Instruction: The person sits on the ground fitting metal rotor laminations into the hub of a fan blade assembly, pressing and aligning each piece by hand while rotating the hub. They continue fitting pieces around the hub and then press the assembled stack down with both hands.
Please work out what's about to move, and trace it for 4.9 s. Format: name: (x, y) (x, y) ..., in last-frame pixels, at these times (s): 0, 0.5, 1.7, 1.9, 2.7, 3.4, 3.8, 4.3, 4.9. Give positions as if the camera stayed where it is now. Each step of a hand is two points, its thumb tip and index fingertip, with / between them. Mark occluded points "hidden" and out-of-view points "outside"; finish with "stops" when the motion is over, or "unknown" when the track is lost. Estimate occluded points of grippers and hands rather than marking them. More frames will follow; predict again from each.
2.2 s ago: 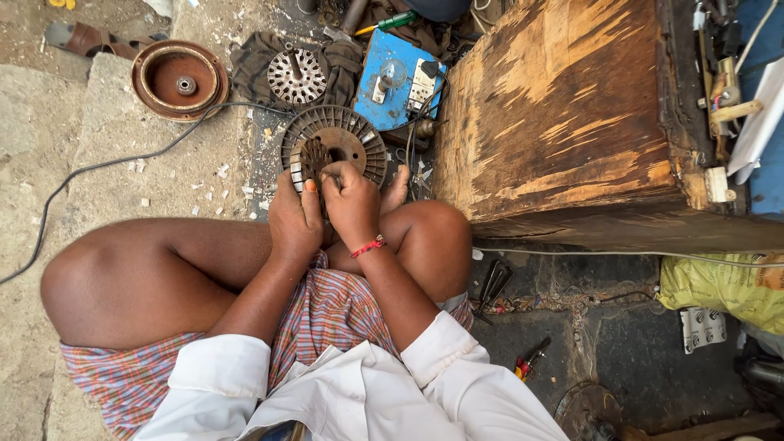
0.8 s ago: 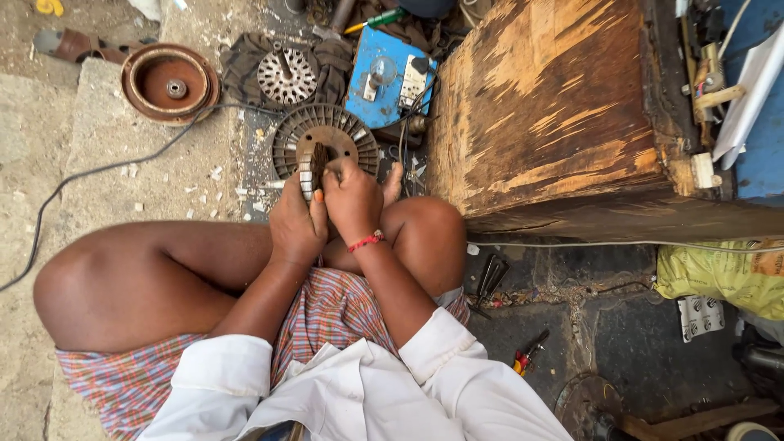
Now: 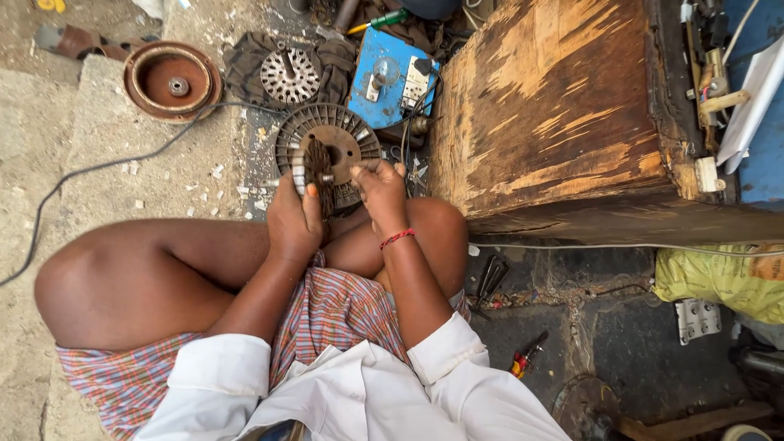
small folded piece of sandpaper: (363, 169) (343, 170) hidden hidden hidden hidden hidden hidden hidden
right hand: (354, 164)/(352, 163) (346, 169)/(344, 164) (326, 176)/(329, 175) (328, 176)/(330, 175) (328, 180)/(330, 178) (325, 166)/(326, 164) (332, 178)/(332, 175) (330, 178)/(332, 176) (329, 166)/(331, 165)

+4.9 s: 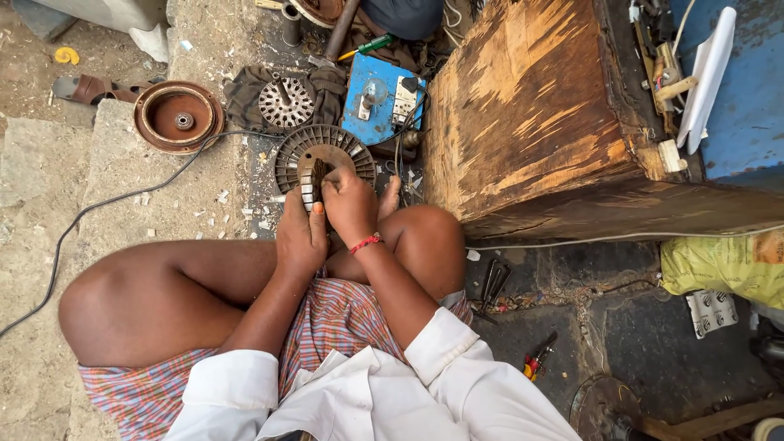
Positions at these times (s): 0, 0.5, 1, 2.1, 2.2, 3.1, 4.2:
rusty slotted metal rotor disc with shaft: (312, 185) (317, 189) (309, 187) (320, 193) (319, 194) (292, 206) (313, 181)
left hand: (318, 203)/(311, 187) (325, 208)/(316, 190) (314, 206)/(307, 192) (326, 213)/(317, 189) (326, 213)/(316, 189) (278, 194)/(278, 184) (314, 201)/(305, 182)
right hand: (326, 183)/(328, 182) (332, 191)/(332, 190) (323, 192)/(323, 190) (333, 191)/(332, 189) (332, 195)/(331, 193) (305, 200)/(305, 202) (324, 189)/(325, 188)

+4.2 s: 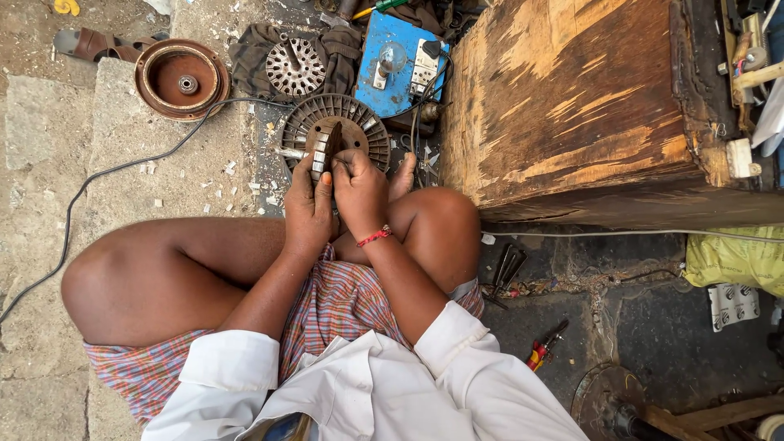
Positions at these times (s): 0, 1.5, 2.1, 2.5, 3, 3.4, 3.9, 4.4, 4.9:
rusty slotted metal rotor disc with shaft: (325, 154) (332, 164) (329, 164) (328, 162) (324, 161) (324, 163) (303, 166) (303, 164) (318, 156)
left hand: (324, 175)/(316, 154) (329, 189)/(319, 163) (328, 188)/(319, 164) (328, 186)/(319, 159) (323, 187)/(314, 163) (322, 189)/(312, 165) (299, 178)/(286, 156) (291, 160)/(288, 152) (312, 166)/(304, 153)

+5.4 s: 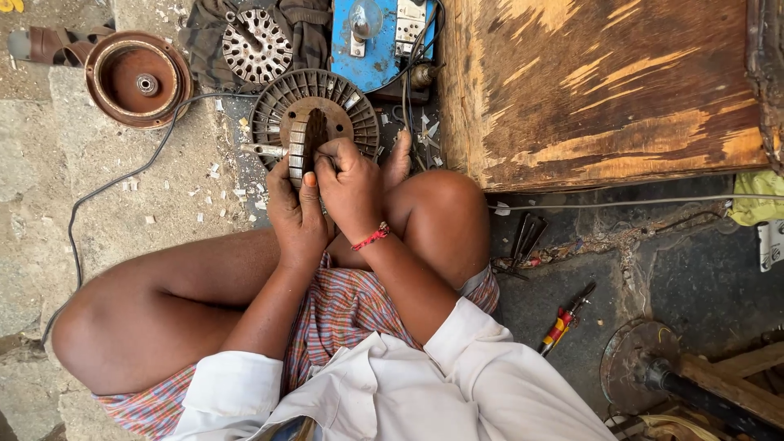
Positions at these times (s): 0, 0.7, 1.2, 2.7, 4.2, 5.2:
rusty slotted metal rotor disc with shaft: (305, 149) (305, 149) (313, 157) (311, 202) (293, 123) (310, 141)
small folded piece of sandpaper: hidden hidden hidden (431, 126) (322, 66) (335, 123)
left hand: (309, 177)/(296, 158) (310, 179)/(297, 157) (319, 187)/(303, 162) (247, 233)/(254, 199) (240, 135)/(252, 132) (312, 166)/(287, 140)
right hand: (320, 156)/(322, 153) (323, 147)/(324, 143) (330, 150)/(330, 143) (440, 124)/(436, 120) (316, 61)/(315, 58) (334, 115)/(331, 103)

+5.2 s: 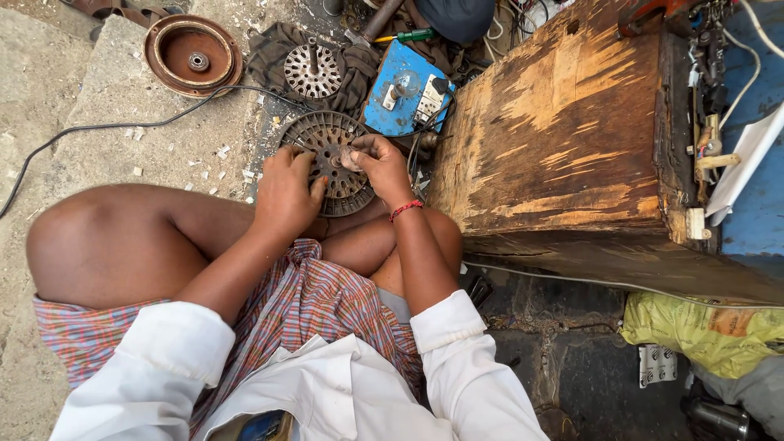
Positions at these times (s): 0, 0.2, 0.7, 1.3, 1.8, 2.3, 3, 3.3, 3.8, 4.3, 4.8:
rusty slotted metal rotor disc with shaft: (331, 163) (334, 162) (336, 163) (338, 164) (339, 163) (339, 163) (339, 165) (337, 165) (335, 169) (329, 179) (332, 179)
small folded piece of sandpaper: (349, 159) (349, 157) (352, 160) (355, 167) (354, 166) (354, 165) (348, 163) (346, 165) (343, 173) (336, 183) (335, 174)
left hand: (324, 183)/(311, 156) (333, 180)/(321, 148) (343, 182)/(332, 148) (345, 181)/(335, 148) (344, 179)/(334, 150) (344, 177)/(339, 174) (344, 176)/(337, 169) (345, 189)/(327, 149) (343, 202)/(322, 148) (336, 213)/(315, 161) (332, 211)/(312, 161)
right hand: (351, 152)/(351, 143) (355, 155)/(355, 144) (349, 159)/(348, 149) (356, 165)/(352, 154) (351, 165)/(351, 150) (353, 164)/(354, 153) (349, 168)/(351, 154) (350, 169)/(349, 156) (355, 173)/(353, 168) (349, 183)/(347, 174) (334, 185)/(349, 184)

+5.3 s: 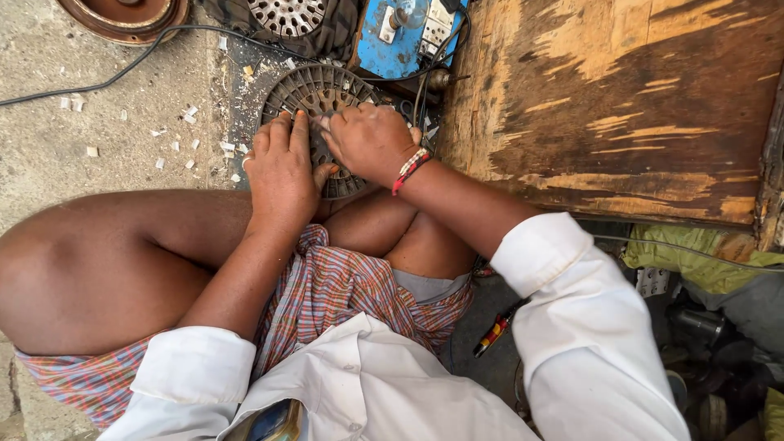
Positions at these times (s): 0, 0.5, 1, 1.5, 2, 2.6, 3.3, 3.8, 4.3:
rusty slotted metal rotor disc with shaft: (322, 132) (323, 128) (333, 129) (322, 122) (322, 120) (323, 121) (324, 125) (321, 124) (337, 121)
small folded piece of sandpaper: (323, 124) (325, 109) (373, 79) (330, 108) (334, 111) (323, 108) (327, 112) (318, 115) (371, 95)
left hand: (331, 172)/(299, 113) (331, 166)/(301, 108) (336, 166)/(301, 107) (324, 141)/(309, 108) (324, 111)/(315, 110) (312, 128)/(294, 87) (311, 134)/(293, 92) (313, 130)/(295, 89) (315, 129)/(298, 87)
right hand: (324, 136)/(342, 132) (343, 132)/(346, 123) (370, 86)/(367, 116) (330, 126)/(353, 125) (334, 131)/(340, 109) (343, 123)/(345, 120) (328, 131)/(347, 122) (338, 130)/(340, 121) (369, 103)/(378, 125)

